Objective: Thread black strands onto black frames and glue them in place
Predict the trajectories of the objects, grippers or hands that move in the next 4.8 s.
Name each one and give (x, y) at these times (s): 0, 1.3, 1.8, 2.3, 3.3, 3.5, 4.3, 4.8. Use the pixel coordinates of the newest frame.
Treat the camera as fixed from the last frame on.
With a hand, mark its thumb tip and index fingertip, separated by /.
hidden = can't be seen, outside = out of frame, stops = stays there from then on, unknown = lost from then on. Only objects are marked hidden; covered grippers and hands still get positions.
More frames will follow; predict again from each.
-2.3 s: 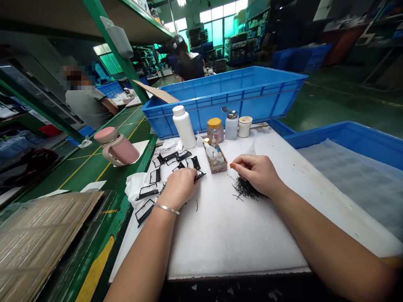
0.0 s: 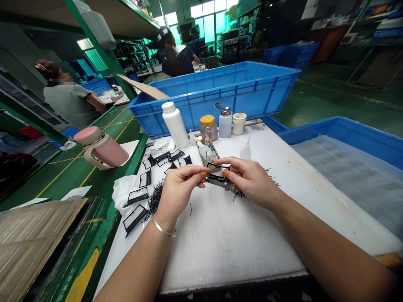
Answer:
left hand: (208, 173)/(211, 170) (216, 179)/(217, 168) (215, 178)/(215, 168) (209, 172)/(203, 160) (210, 171)/(207, 172) (210, 171)/(208, 172) (212, 174)/(210, 172) (148, 205)/(150, 207)
right hand: (224, 172)/(215, 165) (222, 176)/(211, 170) (222, 182)/(211, 171) (223, 181)/(214, 170) (222, 179)/(214, 176) (221, 179)/(213, 175) (218, 179)/(218, 178) (218, 179)/(218, 178)

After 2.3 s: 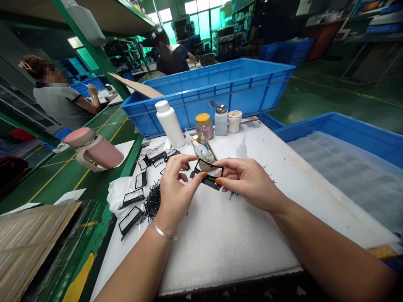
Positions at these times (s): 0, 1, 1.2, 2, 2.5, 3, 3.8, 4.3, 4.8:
thin black strand: (187, 210) (187, 210) (187, 210) (187, 210) (187, 210) (194, 206) (204, 200) (209, 180) hidden
left hand: (204, 172)/(197, 159) (205, 170)/(202, 171) (205, 170)/(203, 172) (207, 173)/(205, 172) (141, 208)/(144, 209) (181, 209)/(188, 213) (199, 202)/(203, 199) (202, 184)/(202, 187) (202, 180)/(205, 182)
right hand: (218, 181)/(208, 169) (217, 178)/(209, 175) (216, 178)/(208, 174) (213, 178)/(213, 177) (213, 178)/(214, 177) (211, 179)/(212, 177) (212, 177)/(213, 179) (212, 174)/(212, 179) (210, 177)/(212, 187)

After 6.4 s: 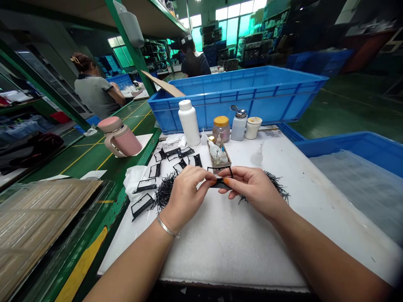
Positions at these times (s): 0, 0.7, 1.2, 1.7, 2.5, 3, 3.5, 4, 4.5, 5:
left hand: (214, 180)/(216, 181) (214, 180)/(216, 182) (216, 181)/(218, 184) (217, 179)/(207, 167) (217, 177)/(210, 181) (218, 178)/(210, 183) (220, 178)/(213, 180) (217, 177)/(212, 177) (216, 176)/(212, 175) (218, 178)/(212, 174)
right hand: (223, 179)/(218, 176) (221, 178)/(217, 176) (220, 183)/(219, 177) (222, 183)/(222, 176) (221, 181)/(219, 180) (225, 182)/(222, 181) (224, 182)/(221, 179) (224, 179)/(219, 178) (225, 174)/(224, 184) (227, 173)/(217, 182)

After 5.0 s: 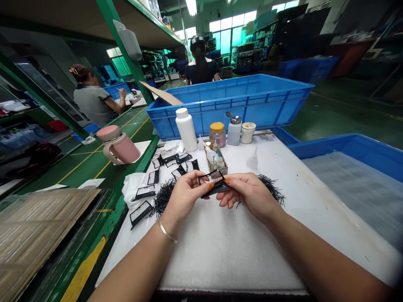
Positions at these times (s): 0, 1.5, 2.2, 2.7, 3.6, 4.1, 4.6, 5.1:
black rectangular plastic frame: (213, 183) (218, 189) (227, 192) (220, 183) (214, 175) (214, 175) (208, 171) (210, 172)
translucent glue squeeze bottle: (253, 160) (253, 160) (253, 160) (253, 160) (253, 160) (263, 148) (254, 163) (237, 189)
left hand: (215, 183)/(209, 179) (217, 189)/(218, 185) (221, 196)/(224, 185) (217, 188)/(219, 190) (212, 182)/(213, 186) (212, 183)/(214, 185) (208, 179)/(209, 183) (210, 181)/(212, 184)
right hand: (223, 178)/(214, 186) (222, 189)/(211, 174) (226, 185)/(222, 189) (227, 177)/(223, 179) (264, 150)/(270, 139) (257, 151)/(257, 149) unknown

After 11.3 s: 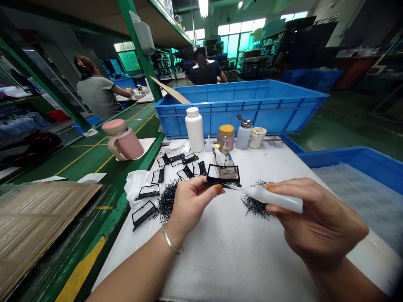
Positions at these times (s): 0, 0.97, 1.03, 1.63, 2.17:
black rectangular plastic frame: (224, 175) (223, 175) (223, 175) (207, 165) (190, 156)
translucent glue squeeze bottle: (275, 198) (275, 199) (275, 200) (252, 200) (271, 176)
left hand: (224, 186)/(223, 188) (223, 185)/(223, 187) (223, 185)/(223, 187) (206, 176)/(206, 177) (190, 165)/(192, 168)
right hand: (264, 202)/(272, 191) (264, 202)/(272, 192) (264, 203)/(272, 191) (247, 199)/(250, 203) (271, 183)/(268, 168)

